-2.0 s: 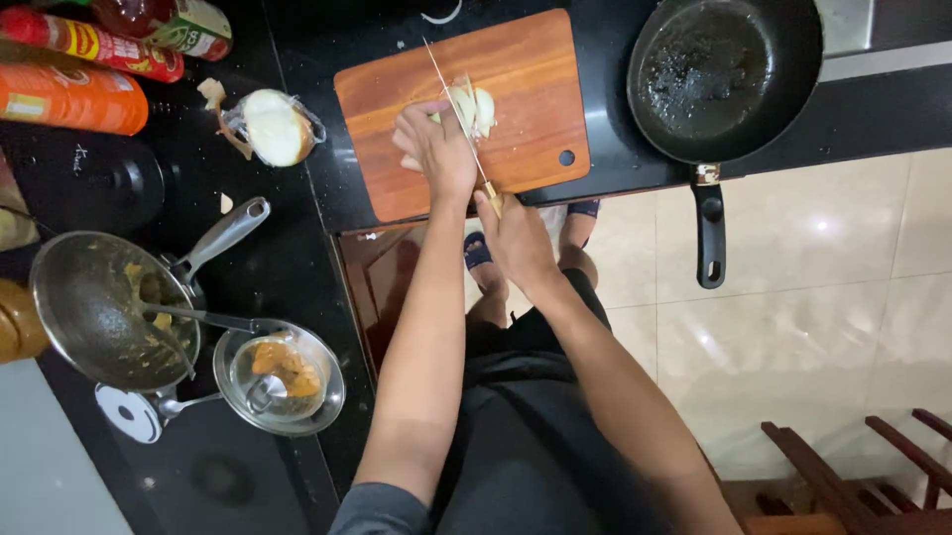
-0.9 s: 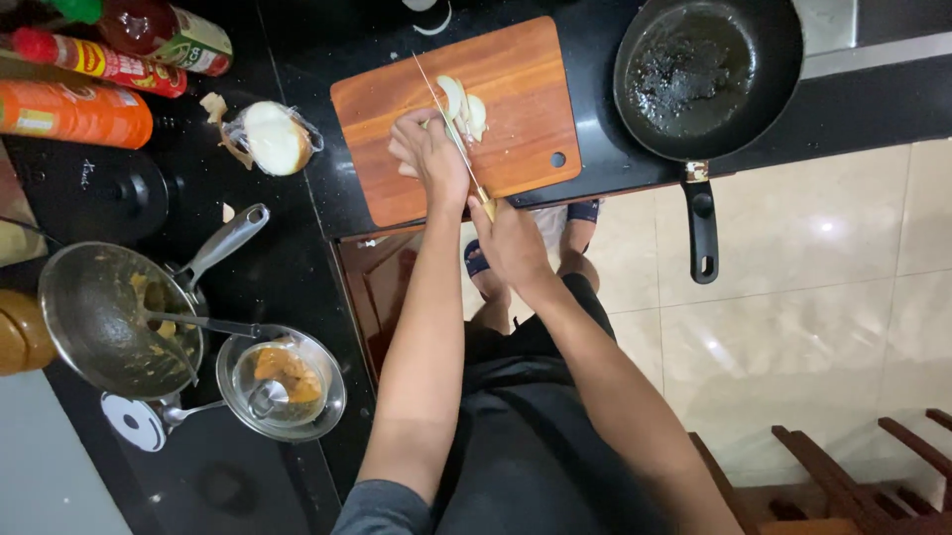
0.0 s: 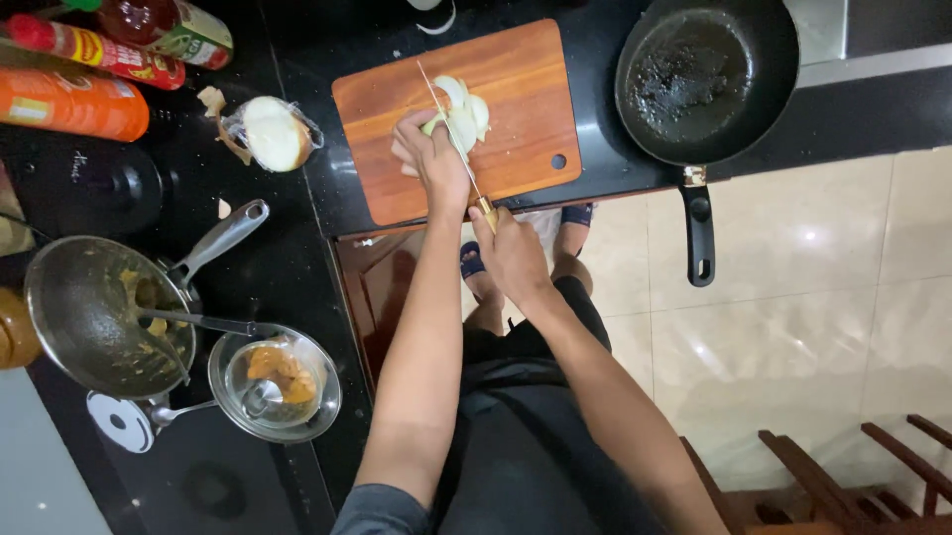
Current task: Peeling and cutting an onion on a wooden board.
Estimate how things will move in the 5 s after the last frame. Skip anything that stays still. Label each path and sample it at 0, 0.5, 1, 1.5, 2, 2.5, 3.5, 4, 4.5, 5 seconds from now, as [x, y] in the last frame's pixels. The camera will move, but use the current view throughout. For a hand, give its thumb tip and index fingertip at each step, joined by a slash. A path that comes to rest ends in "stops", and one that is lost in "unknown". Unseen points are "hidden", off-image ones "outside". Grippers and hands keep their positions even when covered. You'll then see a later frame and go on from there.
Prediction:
kitchen knife with wooden handle: [457, 143] [455, 126] [450, 136] [444, 134] stops
peeled onion half: [436, 129] [439, 122] [433, 143] [421, 140] [412, 146] [416, 144] stops
left hand: [441, 124]/[433, 115] [442, 127]/[433, 112] [442, 143]/[430, 124] [431, 141]/[420, 122] [425, 156]/[403, 123] [428, 154]/[408, 126] [432, 150]/[413, 122] stops
right hand: [474, 211]/[493, 222] [474, 195]/[490, 207] [470, 207]/[484, 215] [466, 199]/[487, 213] [461, 202]/[479, 217] [458, 212]/[479, 229] [457, 199]/[474, 217] [457, 210]/[475, 218] [454, 212]/[473, 223] [452, 201]/[474, 217]

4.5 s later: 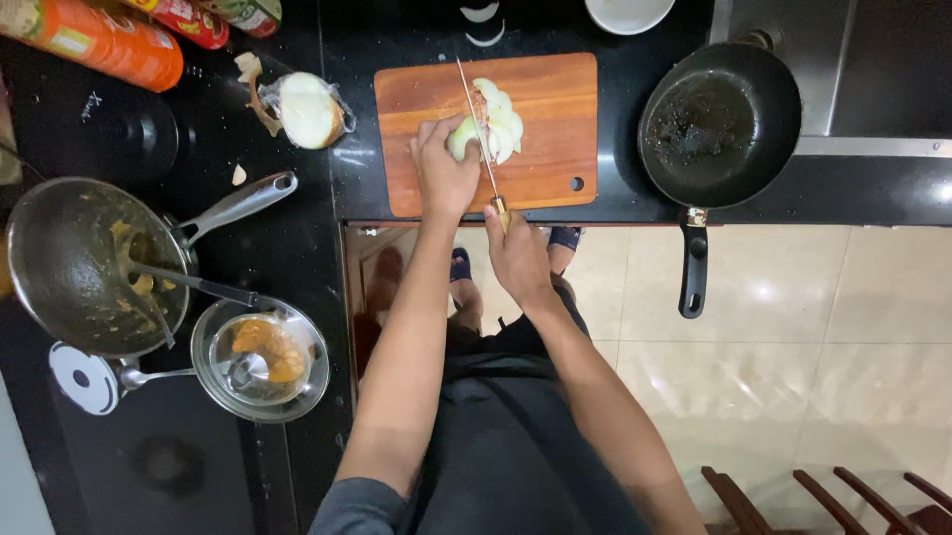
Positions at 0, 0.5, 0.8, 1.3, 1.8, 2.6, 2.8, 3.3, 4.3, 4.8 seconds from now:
kitchen knife with wooden handle: [482, 143] [479, 137] [481, 128] [486, 141] [484, 136] [494, 131] [491, 138] [489, 141] [484, 144] [483, 122]
right hand: [488, 209]/[500, 224] [483, 200]/[498, 218] [489, 195]/[503, 216] [491, 206]/[504, 222] [492, 202]/[507, 218] [498, 200]/[506, 219] [497, 204]/[506, 222] [495, 207]/[506, 222] [492, 207]/[508, 224] [487, 186]/[502, 212]

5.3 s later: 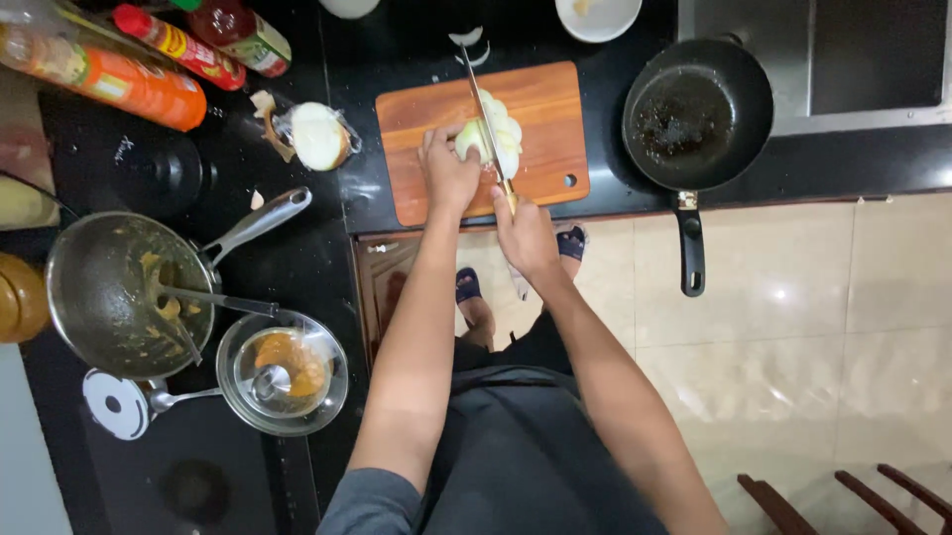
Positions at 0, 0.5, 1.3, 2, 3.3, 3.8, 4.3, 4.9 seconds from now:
kitchen knife with wooden handle: [488, 131] [483, 147] [480, 137] [485, 158] [483, 152] [483, 144] [489, 159] [487, 162]
right hand: [496, 193]/[507, 212] [493, 205]/[509, 225] [485, 198]/[500, 222] [492, 216]/[506, 233] [493, 210]/[507, 229] [490, 202]/[503, 220] [497, 215]/[510, 235] [496, 220]/[512, 237]

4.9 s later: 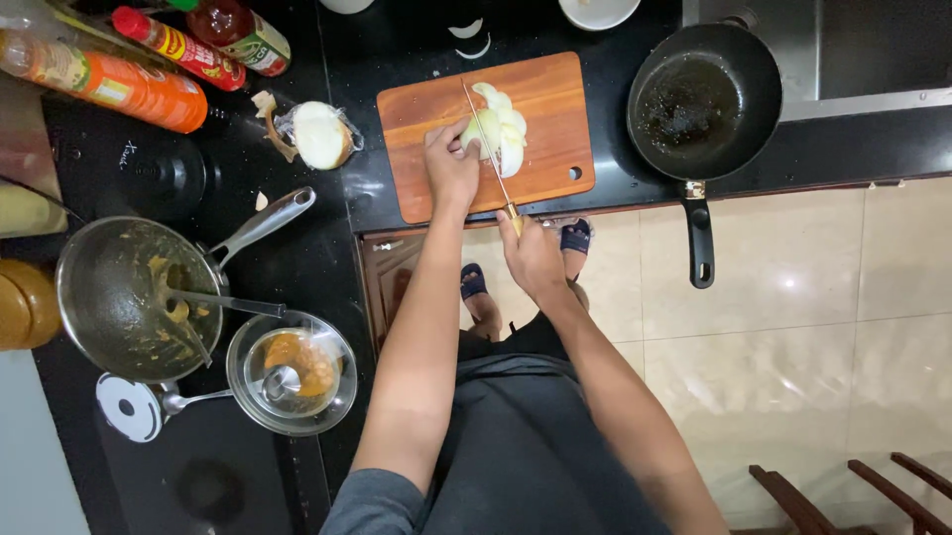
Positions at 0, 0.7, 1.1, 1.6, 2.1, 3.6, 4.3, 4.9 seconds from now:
right hand: [501, 215]/[517, 231] [498, 200]/[513, 220] [502, 211]/[512, 228] [498, 208]/[516, 226] [500, 202]/[514, 229] [502, 208]/[512, 232] [498, 202]/[517, 226] [507, 216]/[517, 257]

